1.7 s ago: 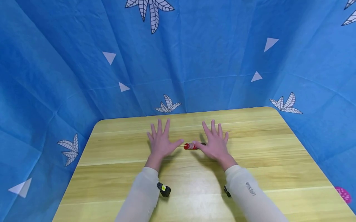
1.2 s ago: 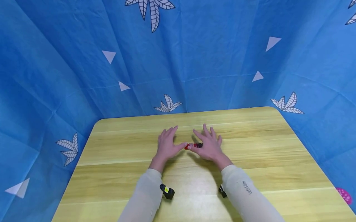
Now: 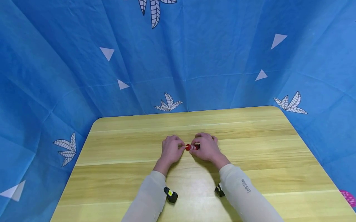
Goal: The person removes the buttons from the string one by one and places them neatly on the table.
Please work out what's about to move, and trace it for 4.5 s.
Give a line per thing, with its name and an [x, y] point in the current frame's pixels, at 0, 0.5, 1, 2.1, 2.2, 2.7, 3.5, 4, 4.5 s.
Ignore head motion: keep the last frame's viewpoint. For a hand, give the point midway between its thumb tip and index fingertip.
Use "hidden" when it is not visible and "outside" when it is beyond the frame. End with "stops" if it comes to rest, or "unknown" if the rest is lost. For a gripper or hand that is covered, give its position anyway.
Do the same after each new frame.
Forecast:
red button: [188, 147] [188, 148] [187, 147] [188, 147] [188, 148] [188, 147] [182, 146] [178, 145] [173, 144]
left hand: [187, 147] [186, 147] [186, 145] [190, 147] [191, 147] [190, 148] [185, 147] [181, 146] [176, 145]

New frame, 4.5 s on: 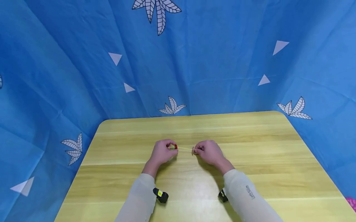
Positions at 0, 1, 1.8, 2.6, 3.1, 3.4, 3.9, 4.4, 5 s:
red button: [176, 147] [165, 147] [155, 149] [152, 148] [152, 148] [152, 148] [152, 148] hidden hidden
left hand: [179, 148] [168, 148] [158, 149] [155, 148] [156, 148] [156, 148] [156, 147] [161, 144] [173, 144]

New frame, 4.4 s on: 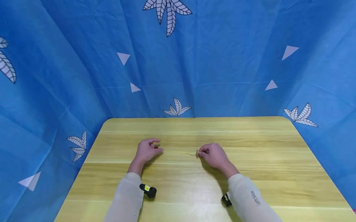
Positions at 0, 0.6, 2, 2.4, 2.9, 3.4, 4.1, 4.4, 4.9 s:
pale pink button: [197, 154] [197, 154] [197, 153] [197, 154] [196, 152] [196, 152] [194, 152] [191, 151] [187, 150]
left hand: [164, 144] [177, 146] [196, 152] [197, 153] [195, 150] [195, 152] [197, 152] [194, 152] [190, 150]

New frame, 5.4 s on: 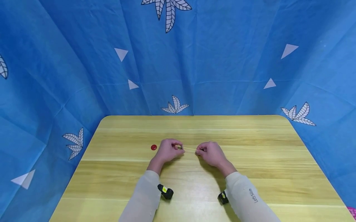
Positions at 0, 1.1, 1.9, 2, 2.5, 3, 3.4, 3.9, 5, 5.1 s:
pale pink button: [182, 147] [175, 146] [169, 146] [168, 146] [163, 146] [158, 146] [152, 146] [146, 147] stops
left hand: [185, 148] [178, 147] [172, 147] [171, 147] [166, 147] [161, 147] [156, 146] [149, 147] stops

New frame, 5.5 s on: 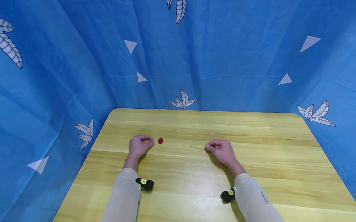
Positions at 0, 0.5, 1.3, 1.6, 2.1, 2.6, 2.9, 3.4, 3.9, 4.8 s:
left hand: [155, 140] [154, 140] [159, 135] [163, 132] [168, 132] [175, 133] [178, 134] [185, 137] [191, 139] [202, 144]

